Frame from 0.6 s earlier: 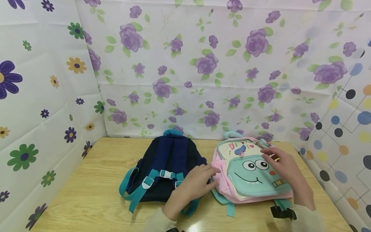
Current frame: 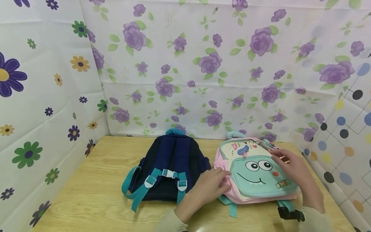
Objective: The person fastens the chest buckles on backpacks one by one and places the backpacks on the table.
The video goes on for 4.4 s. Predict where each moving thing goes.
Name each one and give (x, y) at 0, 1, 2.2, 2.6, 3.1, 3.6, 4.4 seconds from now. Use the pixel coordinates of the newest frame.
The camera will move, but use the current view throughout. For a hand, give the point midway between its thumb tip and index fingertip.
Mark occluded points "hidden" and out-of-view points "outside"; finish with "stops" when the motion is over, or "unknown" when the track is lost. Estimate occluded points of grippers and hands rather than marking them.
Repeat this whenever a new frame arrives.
pink backpack with teal cartoon face: (256, 170) (256, 170) (257, 170) (259, 168) (260, 167) (263, 164) (262, 159)
right hand: (266, 153) (279, 158) (280, 159) (282, 155) (285, 152) (288, 148) (284, 144)

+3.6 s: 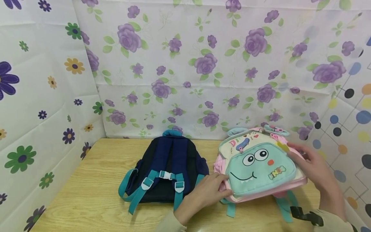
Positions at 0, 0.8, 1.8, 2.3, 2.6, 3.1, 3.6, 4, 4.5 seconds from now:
pink backpack with teal cartoon face: (259, 164) (257, 159) (256, 156) (255, 154) (254, 155) (255, 154) (254, 155) (251, 155) (250, 155)
left hand: (228, 183) (229, 183) (231, 182) (238, 183) (238, 183) (245, 186) (236, 167) (239, 153) (250, 149)
right hand: (283, 147) (280, 143) (275, 143) (266, 139) (264, 138) (259, 138) (255, 137) stops

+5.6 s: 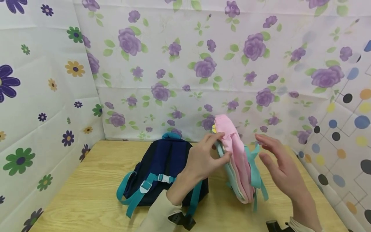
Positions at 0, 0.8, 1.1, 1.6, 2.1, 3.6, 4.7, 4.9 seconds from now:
pink backpack with teal cartoon face: (235, 159) (229, 162) (227, 164) (227, 166) (232, 169) (245, 174) stops
left hand: (224, 143) (203, 143) (199, 147) (199, 156) (204, 167) (210, 178) (239, 172) (244, 172)
right hand: (254, 144) (243, 166) (237, 171) (241, 171) (247, 173) (258, 173) stops

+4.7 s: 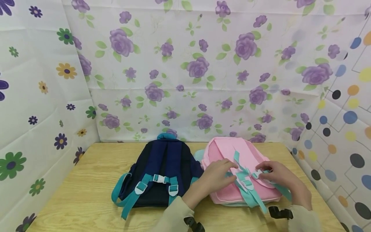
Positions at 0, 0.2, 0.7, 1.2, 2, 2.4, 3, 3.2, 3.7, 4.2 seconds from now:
left hand: (233, 170) (239, 170) (241, 169) (241, 173) (237, 174) (234, 176) (233, 175) (234, 175) (233, 173) (234, 172)
right hand: (252, 171) (252, 171) (252, 172) (251, 174) (252, 173) (248, 171) (245, 175) (245, 173) (247, 169) (248, 166)

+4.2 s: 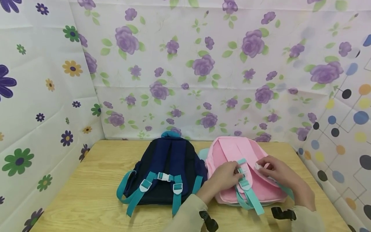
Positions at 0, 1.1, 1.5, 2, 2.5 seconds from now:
left hand: (238, 171) (243, 166) stops
right hand: (253, 165) (252, 162) (249, 163) (247, 164) (244, 165)

